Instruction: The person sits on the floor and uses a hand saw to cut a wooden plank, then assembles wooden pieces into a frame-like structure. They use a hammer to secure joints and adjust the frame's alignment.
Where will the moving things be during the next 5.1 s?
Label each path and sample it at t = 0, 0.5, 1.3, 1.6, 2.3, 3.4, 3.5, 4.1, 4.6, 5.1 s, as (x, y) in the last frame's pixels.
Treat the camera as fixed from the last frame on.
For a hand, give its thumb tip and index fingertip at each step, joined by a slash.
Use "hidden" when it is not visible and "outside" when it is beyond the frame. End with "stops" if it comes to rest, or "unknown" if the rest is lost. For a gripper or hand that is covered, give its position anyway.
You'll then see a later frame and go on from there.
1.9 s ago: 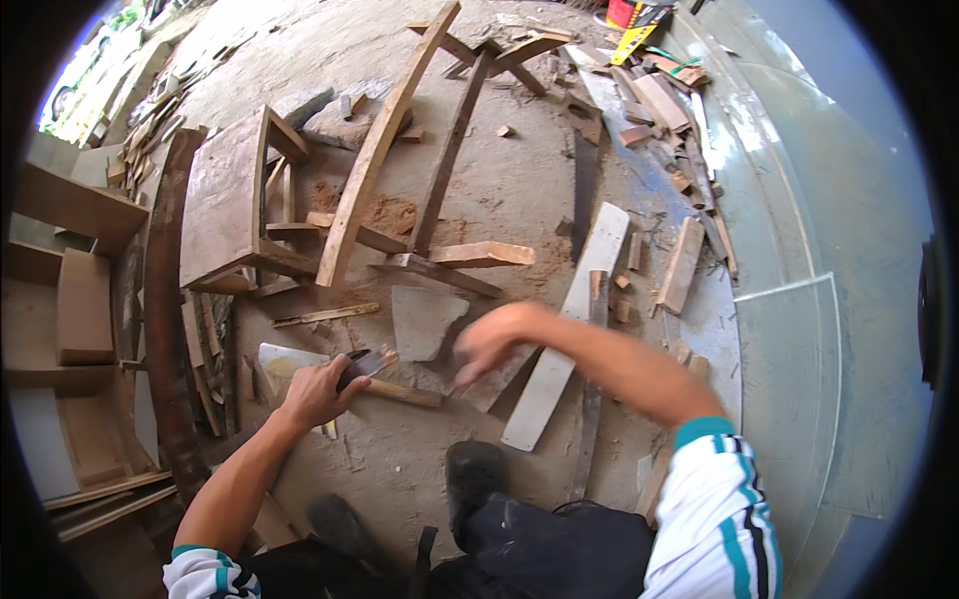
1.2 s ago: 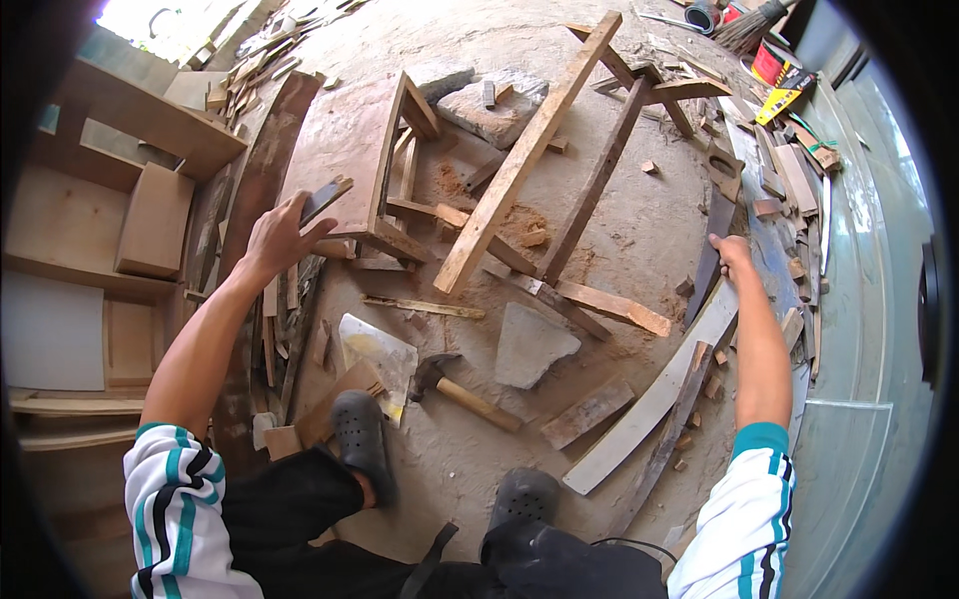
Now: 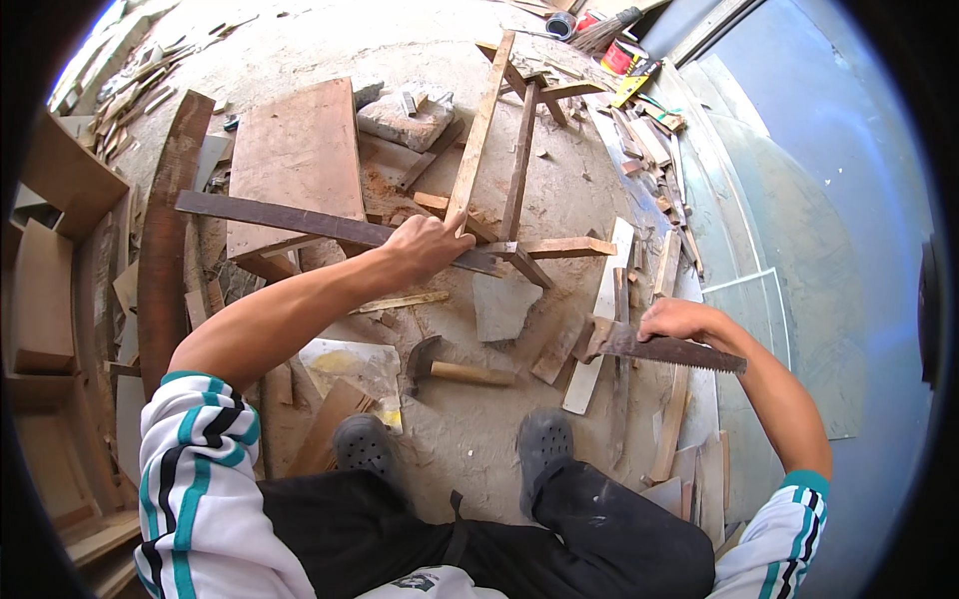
dark wooden slat: (333, 226) (402, 229) (350, 215) (295, 221) (258, 209) (279, 210) (283, 214) (296, 210) (286, 217) (301, 211)
hand saw with wooden handle: (659, 349) (656, 342) (501, 267) (481, 292) (476, 337) (482, 199) (485, 185) (447, 139) (458, 89) (464, 158)
left hand: (438, 264)/(464, 238) (507, 246)/(527, 230) (444, 182)/(415, 176) (394, 155)/(362, 174) (369, 191)/(361, 152) (390, 218)/(402, 152) (402, 209)/(405, 148) (398, 156)/(386, 149) (399, 166)/(392, 155) (401, 167)/(389, 160)
right hand: (640, 337)/(647, 343) (641, 334)/(636, 339) (498, 252)/(508, 273) (480, 271)/(495, 296) (526, 383)/(535, 384) (523, 270)/(521, 280) (516, 260)/(511, 268) (468, 233)/(471, 253) (467, 200)/(471, 234) (465, 250)/(471, 286)

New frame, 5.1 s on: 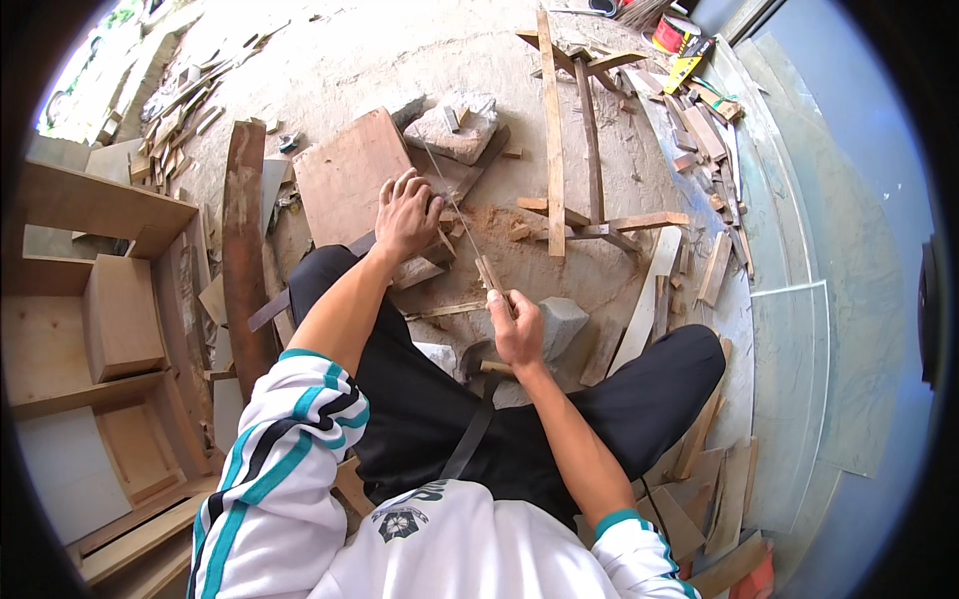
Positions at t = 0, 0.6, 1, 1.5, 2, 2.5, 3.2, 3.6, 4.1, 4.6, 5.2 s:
dark wooden slat: (357, 249) (361, 243) (270, 299) (348, 250) (353, 246) (353, 244) (352, 246) (354, 247) (357, 243) (355, 247) (360, 251)
hand saw with wooden handle: (472, 243) (462, 246) (462, 245) (462, 252) (463, 249) (468, 253) (468, 260) (465, 256) (460, 234) (450, 207) (462, 226)
right hand: (492, 291)/(500, 318) (491, 310)/(502, 331) (489, 315)/(497, 334) (489, 331)/(496, 352) (494, 330)/(504, 355) (498, 336)/(509, 360) (501, 345)/(511, 366) (496, 342)/(505, 364) (486, 307)/(490, 326) (478, 281)/(485, 305) (488, 308)/(496, 334)

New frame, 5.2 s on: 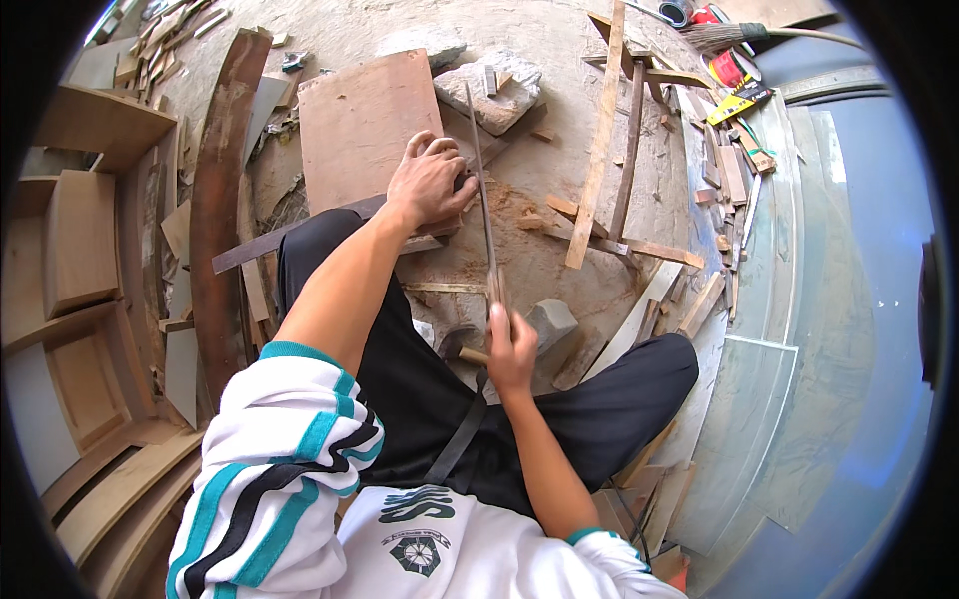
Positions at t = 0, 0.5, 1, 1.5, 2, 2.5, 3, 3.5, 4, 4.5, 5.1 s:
hand saw with wooden handle: (485, 210) (492, 212) (494, 231) (497, 228) (493, 205) (487, 191) (487, 201) (493, 217) (496, 231) (500, 242) (494, 211)
left hand: (472, 182)/(455, 175) (459, 156)/(454, 136) (451, 156)/(447, 124) (449, 156)/(440, 117) (453, 156)/(432, 113) (452, 156)/(432, 111) (449, 155)/(421, 112) stops
right hand: (496, 309)/(495, 334) (514, 296)/(511, 325) (518, 326)/(520, 354) (525, 315)/(532, 345) (517, 284)/(524, 315) (512, 277)/(517, 308) (517, 289)/(521, 319) (523, 315)/(524, 345) (526, 330)/(525, 356) (527, 343)/(525, 368) (509, 289)/(515, 316)

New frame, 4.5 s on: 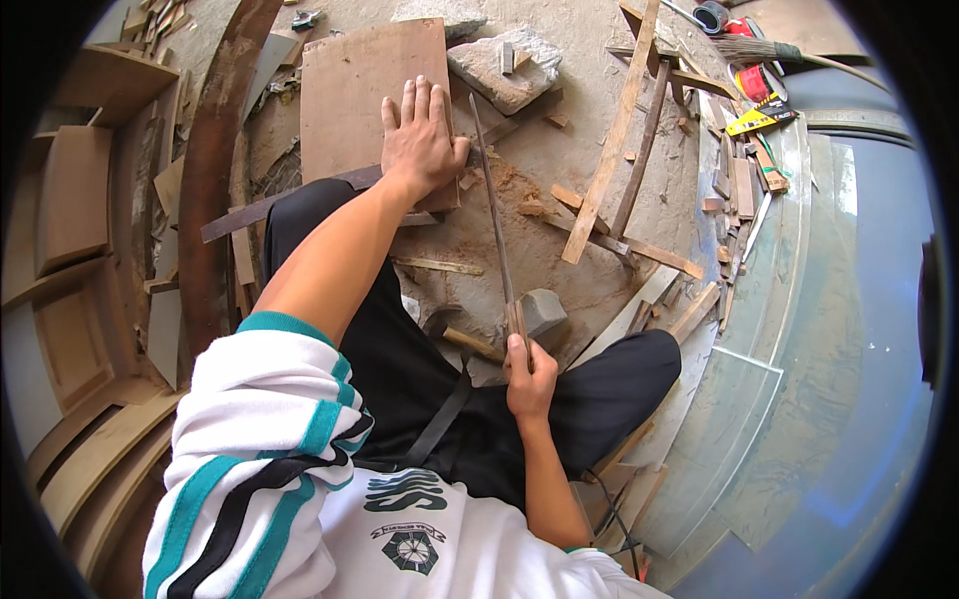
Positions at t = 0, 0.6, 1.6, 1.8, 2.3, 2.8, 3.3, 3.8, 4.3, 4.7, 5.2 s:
hand saw with wooden handle: (498, 228) (495, 196) (490, 153) (494, 231) (494, 232) (492, 212) (490, 174) (491, 150) (489, 154) (494, 194) (491, 166)
right hand: (514, 335)/(509, 359) (501, 279)/(505, 305) (499, 245)/(499, 275) (500, 321)/(500, 341) (502, 331)/(501, 350) (500, 319)/(500, 338) (499, 274)/(498, 300) (501, 252)/(495, 283) (505, 235)/(491, 275) (508, 277)/(495, 321) (503, 243)/(491, 285)

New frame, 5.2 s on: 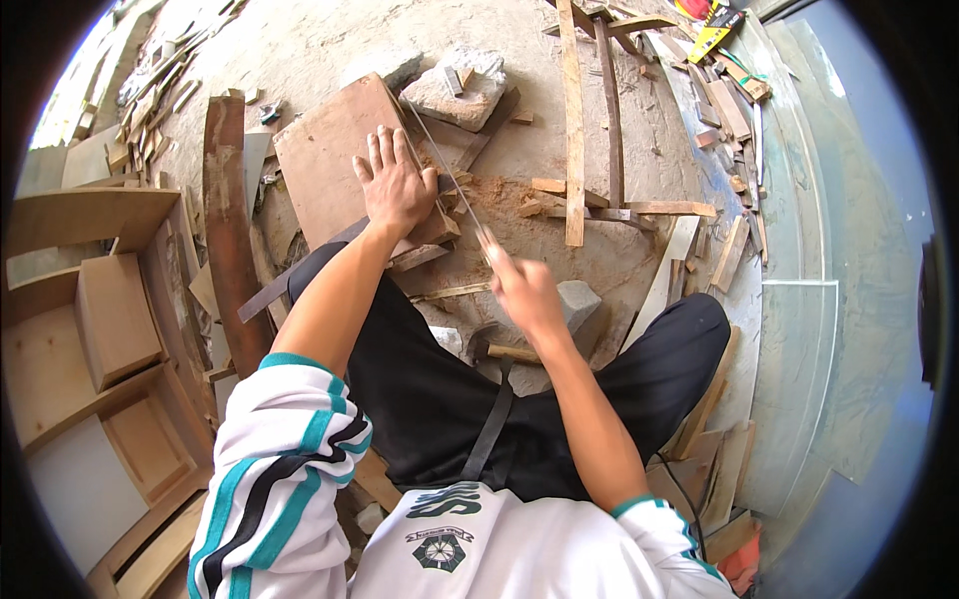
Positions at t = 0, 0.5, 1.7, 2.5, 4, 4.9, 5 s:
hand saw with wooden handle: (457, 187) (449, 171) (478, 228) (469, 209) (485, 238) stops
right hand: (493, 251)/(499, 293) (485, 246)/(491, 288) (517, 307)/(524, 344) (505, 287)/(513, 323) (526, 320)/(532, 357) (522, 328)/(531, 363) (529, 329)/(535, 365)

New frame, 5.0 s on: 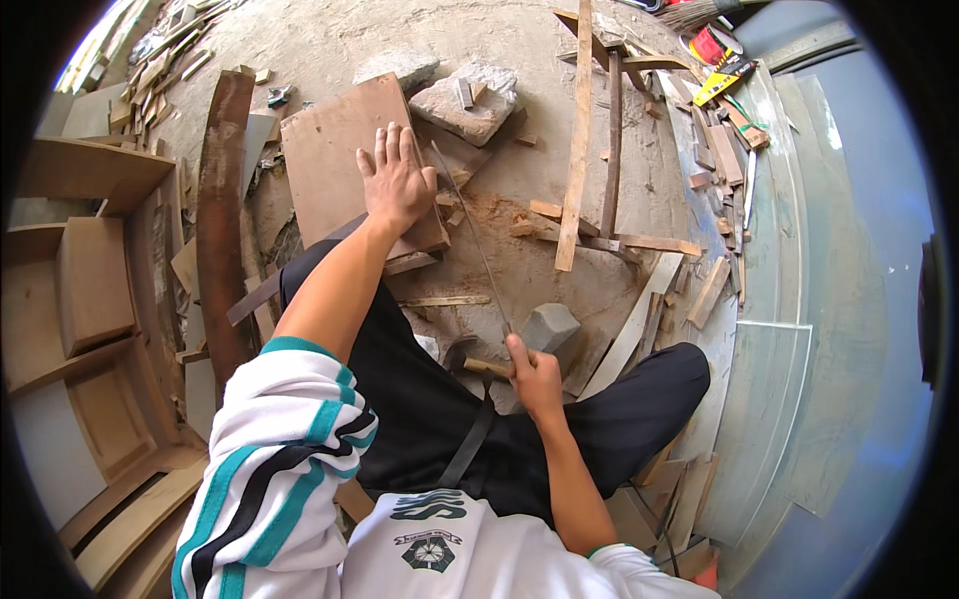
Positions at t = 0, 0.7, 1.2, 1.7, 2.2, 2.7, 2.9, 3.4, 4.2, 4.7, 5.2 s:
dark wooden slat: (342, 232) (346, 217) (342, 224) (340, 229) (344, 224) (249, 280) (241, 290) (387, 146) (301, 212) (251, 261) (257, 269)
hand saw with wooden handle: (479, 247) (505, 269) (495, 275) (477, 268) (521, 257) (527, 297) (529, 302) (535, 329) (533, 335) (523, 306) (520, 300)
left hand: (423, 169)/(401, 129) (438, 174)/(423, 161) (443, 191)/(432, 170) (443, 197)/(431, 175) (447, 196)/(438, 169) (448, 189)/(463, 178) (454, 162)/(456, 146) (453, 167)/(430, 163) (458, 159)/(447, 156) (469, 232)/(464, 203) (448, 223)/(465, 211)
right hand: (510, 340)/(512, 376) (527, 353)/(537, 357) (515, 370)/(520, 335) (501, 314)/(501, 288) (541, 344)/(545, 315) (540, 357)/(543, 333) (540, 358)/(543, 334) (535, 362)/(538, 337) (528, 360)/(534, 337) (530, 350)/(536, 325) (527, 335)/(532, 313)

